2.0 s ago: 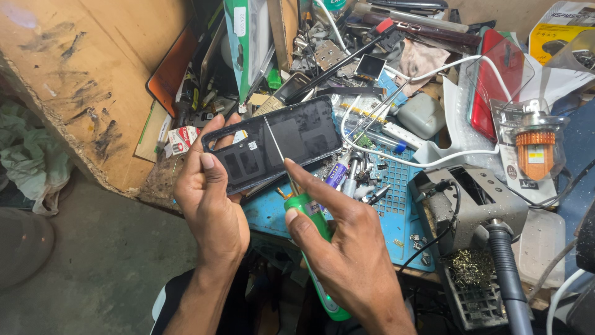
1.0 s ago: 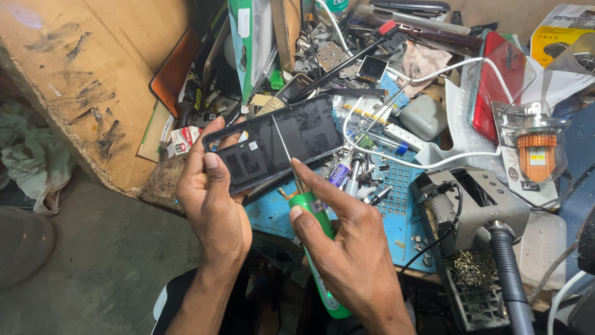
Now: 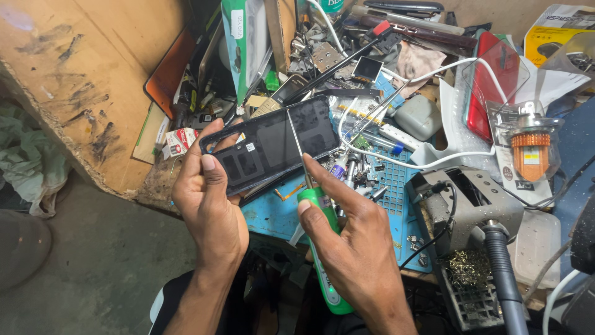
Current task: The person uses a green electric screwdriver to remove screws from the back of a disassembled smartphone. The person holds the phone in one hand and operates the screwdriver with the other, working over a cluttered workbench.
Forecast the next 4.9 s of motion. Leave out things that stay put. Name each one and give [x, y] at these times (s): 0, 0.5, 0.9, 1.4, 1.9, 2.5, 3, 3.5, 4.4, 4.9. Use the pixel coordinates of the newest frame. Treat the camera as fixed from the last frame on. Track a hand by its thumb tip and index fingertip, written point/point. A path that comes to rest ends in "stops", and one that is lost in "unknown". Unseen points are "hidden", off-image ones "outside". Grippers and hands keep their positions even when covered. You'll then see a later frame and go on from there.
black phone back cover: [271, 144] [270, 145] [270, 146] [269, 146] [257, 134] [246, 125] stops
green electric screwdriver: [322, 241] [340, 234] [345, 232] [345, 232] [345, 236] [344, 243] [345, 245] [338, 261] stops
left hand: [206, 152]/[221, 123] [208, 152]/[223, 123] [208, 152]/[224, 124] [208, 151]/[223, 122] [196, 148]/[202, 121] [186, 150]/[191, 120] stops
right hand: [305, 208]/[311, 164] [326, 196]/[336, 154] [332, 192]/[343, 149] [331, 192]/[343, 152] [329, 194]/[341, 155] [322, 206]/[331, 168] [323, 206]/[331, 171] [307, 222]/[309, 181] [315, 233]/[319, 199] [310, 227]/[312, 186]

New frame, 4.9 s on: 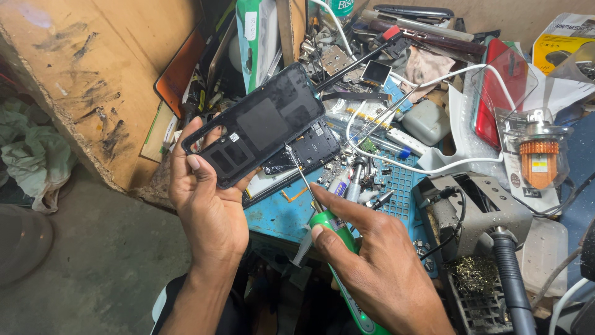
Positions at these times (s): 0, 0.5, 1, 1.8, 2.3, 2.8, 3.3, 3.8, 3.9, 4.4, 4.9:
right hand: [316, 229]/[317, 188] [321, 235]/[321, 196] [330, 234]/[331, 195] [322, 228]/[324, 190] [321, 226]/[323, 190] [324, 228]/[325, 191] [322, 218]/[328, 179] [323, 232]/[324, 195] [320, 233]/[322, 196] [326, 222]/[329, 182] [324, 229]/[325, 194]

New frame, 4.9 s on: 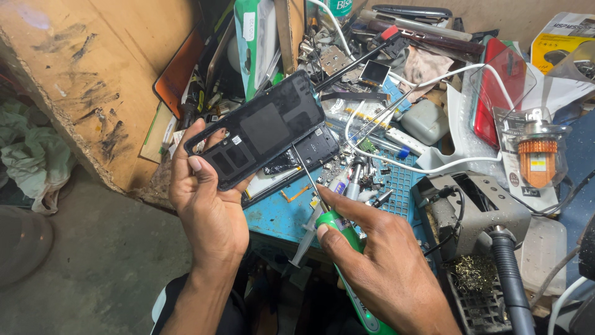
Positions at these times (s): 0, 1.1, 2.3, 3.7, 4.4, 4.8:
black phone back cover: [257, 129] [254, 129] [254, 127] [308, 154] [298, 188] [326, 155]
green electric screwdriver: [351, 265] [338, 275] [308, 284] [332, 253] [338, 276] [344, 253]
left hand: [194, 151]/[202, 122] [188, 151]/[199, 121] [187, 150]/[196, 120] [222, 141]/[227, 132] [213, 132]/[226, 149] [236, 145]/[181, 111]
right hand: [322, 228]/[323, 194] [309, 244]/[310, 204] [280, 270]/[274, 225] [308, 229]/[295, 182] [307, 266]/[287, 216] [318, 230]/[315, 179]

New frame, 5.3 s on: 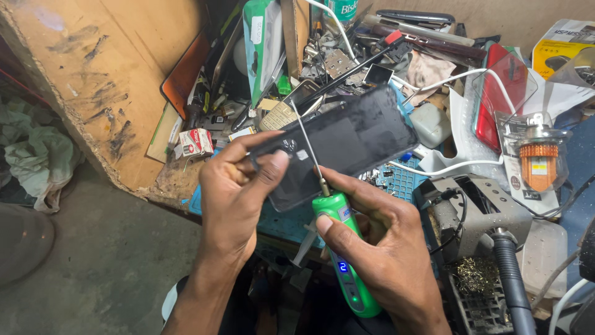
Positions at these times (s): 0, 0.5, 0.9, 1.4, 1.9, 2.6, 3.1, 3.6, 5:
black phone back cover: [335, 146] [321, 155] [365, 130] [367, 129] [369, 128] [360, 132] [344, 134] [280, 120] [255, 99]
green electric screwdriver: [344, 247] [358, 235] [377, 223] [379, 223] [380, 222] [373, 224] [362, 226] [356, 233] [335, 272]
left hand: [286, 158]/[281, 133] [242, 141]/[259, 141] [230, 142]/[225, 133] [229, 139]/[232, 123] [250, 147]/[207, 117] [255, 147]/[244, 137] [218, 137]/[244, 106] [234, 145]/[237, 120] [212, 141]/[210, 104]
right hand: [320, 224]/[320, 174] [352, 204]/[348, 158] [381, 195]/[389, 145] [390, 193]/[393, 144] [391, 194]/[394, 147] [384, 196]/[386, 146] [373, 197]/[372, 148] [347, 199]/[356, 154] [314, 267]/[303, 223]

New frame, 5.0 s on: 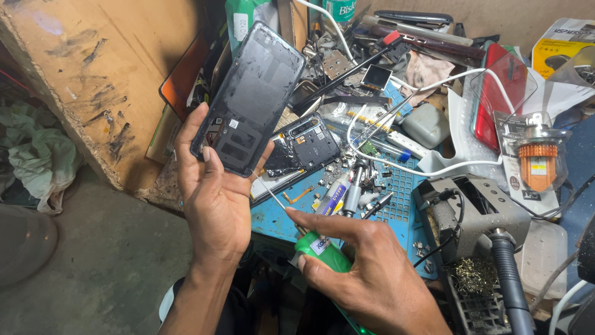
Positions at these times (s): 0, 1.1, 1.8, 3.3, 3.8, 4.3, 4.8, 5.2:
black phone back cover: [248, 100] [247, 97] [248, 98] [249, 98] [245, 98] [246, 99] [255, 119] [255, 126]
green electric screwdriver: [333, 272] [327, 272] [328, 272] [328, 272] [326, 275] [327, 275] [335, 261] [331, 229]
left hand: [206, 142]/[204, 105] [205, 142]/[201, 104] [206, 144]/[202, 105] [204, 144]/[204, 105] [200, 145]/[199, 105] [202, 145]/[200, 106] [204, 148]/[215, 117] [198, 148]/[213, 116]
right hand: [312, 267]/[300, 223] [307, 269]/[298, 216] [303, 265]/[299, 222] [300, 264]/[298, 218] [299, 268]/[295, 222] [299, 268]/[295, 225] [305, 227]/[319, 185] [307, 193]/[324, 153]

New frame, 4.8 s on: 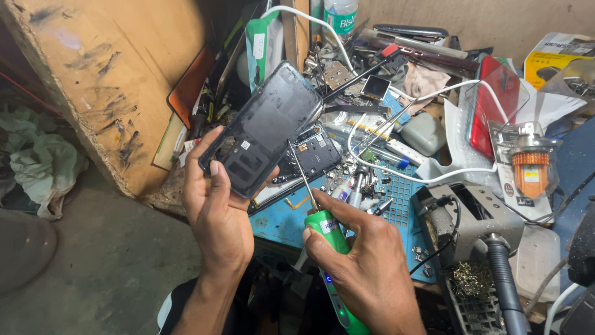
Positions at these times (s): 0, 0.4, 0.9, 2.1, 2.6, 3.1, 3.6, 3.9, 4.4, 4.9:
black phone back cover: [260, 129] [260, 136] [254, 132] [258, 129] [260, 131] [262, 134] [261, 135] [233, 128] [252, 135] [257, 132]
green electric screwdriver: [335, 265] [331, 235] [338, 227] [336, 222] [332, 219] [326, 218] [317, 219] [296, 229] [312, 221] [329, 217]
left hand: [212, 156]/[222, 127] [206, 156]/[220, 126] [193, 150]/[209, 119] [208, 149]/[217, 126] [222, 156]/[217, 137] [230, 157]/[227, 125] [227, 161]/[228, 131] [198, 155]/[192, 128] [224, 160]/[214, 127] [229, 160]/[226, 133]
right hand: [307, 232]/[320, 192] [309, 200]/[325, 162] [322, 192]/[325, 157] [322, 186]/[328, 160] [317, 178]/[320, 146] [317, 180]/[322, 149] [306, 181]/[310, 146] [271, 198]/[270, 160] [294, 184]/[296, 144] [313, 178]/[320, 136]

